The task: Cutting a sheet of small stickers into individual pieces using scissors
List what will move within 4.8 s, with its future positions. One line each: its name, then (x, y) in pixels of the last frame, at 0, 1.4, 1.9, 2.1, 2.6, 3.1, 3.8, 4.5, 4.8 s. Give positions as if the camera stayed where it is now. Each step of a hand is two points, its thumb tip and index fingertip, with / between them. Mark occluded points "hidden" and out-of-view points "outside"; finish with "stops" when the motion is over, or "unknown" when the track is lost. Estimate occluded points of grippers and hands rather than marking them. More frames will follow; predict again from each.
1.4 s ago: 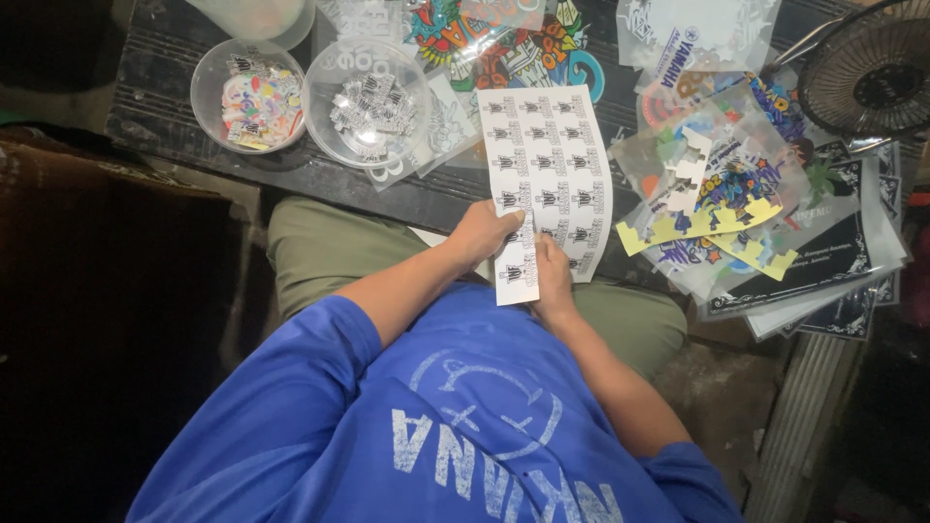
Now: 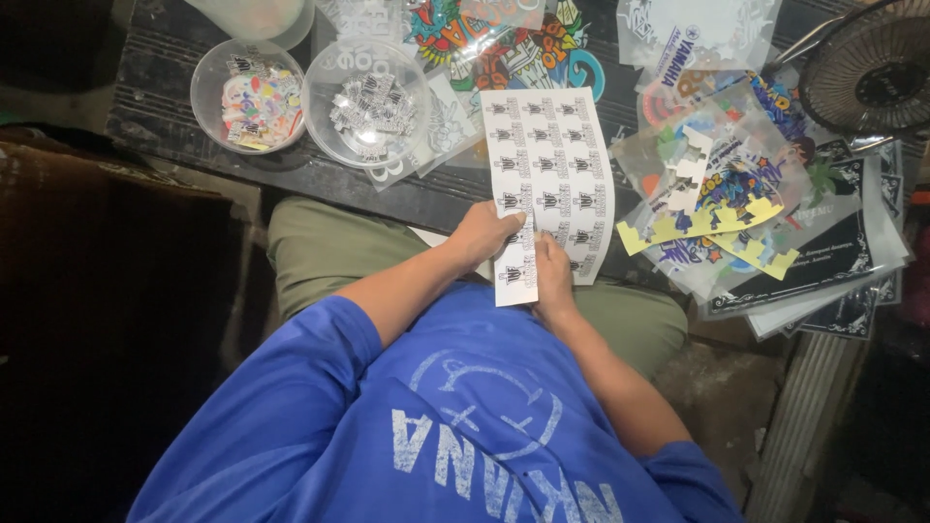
left hand: (529, 218)/(521, 220) (528, 220)/(522, 223) (530, 219)/(522, 223) (530, 219)/(522, 221) (531, 220)/(523, 222) (529, 220)/(522, 221) (533, 221)/(524, 222) (536, 191)/(522, 188) (538, 190)/(522, 187)

